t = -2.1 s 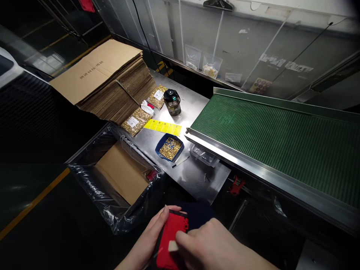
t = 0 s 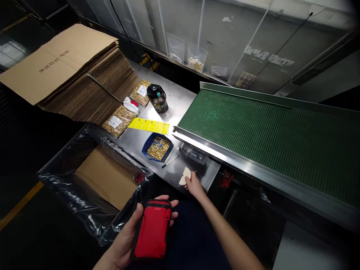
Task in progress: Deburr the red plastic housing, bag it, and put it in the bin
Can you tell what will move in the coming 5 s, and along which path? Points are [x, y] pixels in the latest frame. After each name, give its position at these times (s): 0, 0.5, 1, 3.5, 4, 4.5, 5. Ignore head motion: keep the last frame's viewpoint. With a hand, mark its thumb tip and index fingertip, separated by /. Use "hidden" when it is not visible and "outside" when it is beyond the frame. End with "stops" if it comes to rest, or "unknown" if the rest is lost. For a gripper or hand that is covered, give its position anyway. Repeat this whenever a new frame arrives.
red plastic housing: [152, 231] [144, 221] [136, 249] outside outside outside [144, 254]
orange-red handled cutters: [227, 179] [227, 179] [217, 207] hidden [169, 223] [158, 241] [142, 268]
left hand: [143, 202]/[167, 199] [138, 206]/[154, 202] [134, 234]/[139, 228] outside outside/[159, 264] outside/[149, 260] [146, 244]/[150, 245]
right hand: [188, 177]/[189, 176] [226, 185]/[226, 179] [227, 205]/[218, 201] unknown

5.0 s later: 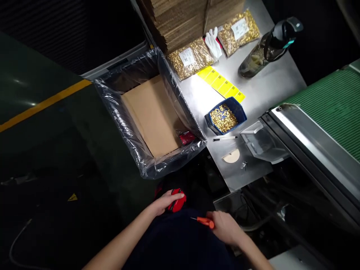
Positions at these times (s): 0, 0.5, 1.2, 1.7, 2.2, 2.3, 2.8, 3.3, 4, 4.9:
red plastic housing: [178, 200] [182, 194] [180, 190] [192, 217] [195, 210] [201, 215] [200, 221] [196, 222] [200, 215] [218, 190]
orange-red handled cutters: [206, 222] [217, 220] [228, 219] [240, 233] [240, 251] [253, 244] [282, 207] [276, 185] [270, 184] [272, 181]
left hand: [183, 194]/[182, 196] [188, 206]/[187, 193] [190, 183]/[186, 185] [196, 236]/[202, 215] [206, 200]/[200, 197] [214, 210]/[204, 198] [212, 213]/[198, 197] [206, 211]/[193, 200] [208, 205]/[195, 195] [230, 184]/[220, 175]
right hand: [210, 226]/[211, 226] [216, 228]/[220, 228] [222, 226]/[225, 228] [230, 239]/[232, 237] [234, 250]/[232, 248] [244, 239]/[238, 234] [271, 205]/[271, 197] [260, 181]/[275, 181] [266, 180]/[261, 177] [242, 204]/[240, 209]

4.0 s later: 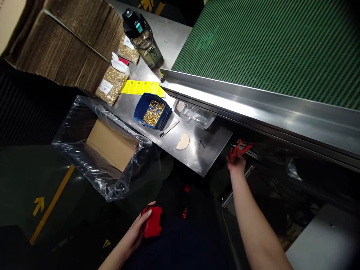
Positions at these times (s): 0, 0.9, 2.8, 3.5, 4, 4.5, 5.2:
red plastic housing: [152, 222] [159, 189] [193, 157] stops
small clear plastic bag: hidden hidden hidden [191, 125] [182, 156] [189, 165] [186, 161]
left hand: [152, 208]/[153, 201] [156, 179]/[162, 172] unknown
right hand: [240, 148]/[236, 148] [213, 189]/[214, 195] [203, 211]/[199, 215] [186, 131]/[188, 133] [193, 155]/[191, 155] [186, 161]/[187, 162] [186, 168]/[189, 179]

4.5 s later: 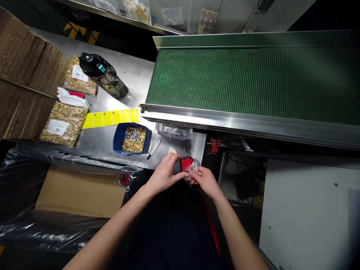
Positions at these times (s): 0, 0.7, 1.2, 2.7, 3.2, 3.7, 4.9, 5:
red plastic housing: [187, 165] [187, 165] [187, 165] [187, 166] [185, 187] [188, 191] [194, 179] [195, 177]
small clear plastic bag: [192, 173] [186, 172] [162, 193] [173, 186] [178, 189] [183, 191] [190, 175] [192, 174]
left hand: [188, 174]/[185, 161] [184, 167]/[178, 172] [156, 194]/[151, 198] [166, 175]/[162, 182] [176, 175]/[173, 182] [186, 180]/[181, 185] [187, 178]/[185, 179] [190, 183]/[188, 184]
right hand: [189, 172]/[188, 173] [189, 178]/[194, 186] [182, 187]/[183, 188] [189, 168]/[187, 170] [189, 192]/[190, 192] [189, 198]/[190, 198] [198, 180]/[196, 182] [198, 179]/[196, 181]

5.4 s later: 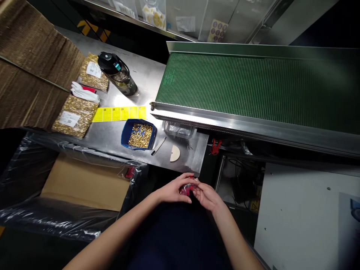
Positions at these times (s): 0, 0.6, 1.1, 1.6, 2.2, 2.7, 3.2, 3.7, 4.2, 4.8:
red plastic housing: [188, 188] [170, 204] [153, 214] [139, 224] [66, 207] [99, 175] [101, 180] stops
small clear plastic bag: [188, 187] [170, 200] [158, 207] [141, 217] [67, 206] [99, 174] [101, 179] stops
small brass inserts: hidden hidden hidden hidden hidden hidden hidden [135, 144] [161, 193] [189, 239]
left hand: [192, 201]/[197, 182] [166, 200]/[183, 185] [150, 214]/[179, 188] [137, 231]/[167, 210] [89, 191]/[94, 185] [106, 168]/[104, 168] [141, 133]/[139, 132] [139, 135]/[142, 143] [152, 193]/[159, 193] [183, 236]/[183, 218]
right hand: [193, 180]/[190, 184] [181, 208]/[177, 213] [184, 189]/[183, 188] [162, 202]/[171, 208] [151, 195]/[159, 200] [179, 187]/[183, 194] [179, 191]/[182, 197] [173, 177]/[172, 180] [166, 194]/[165, 193] [192, 245]/[186, 230]

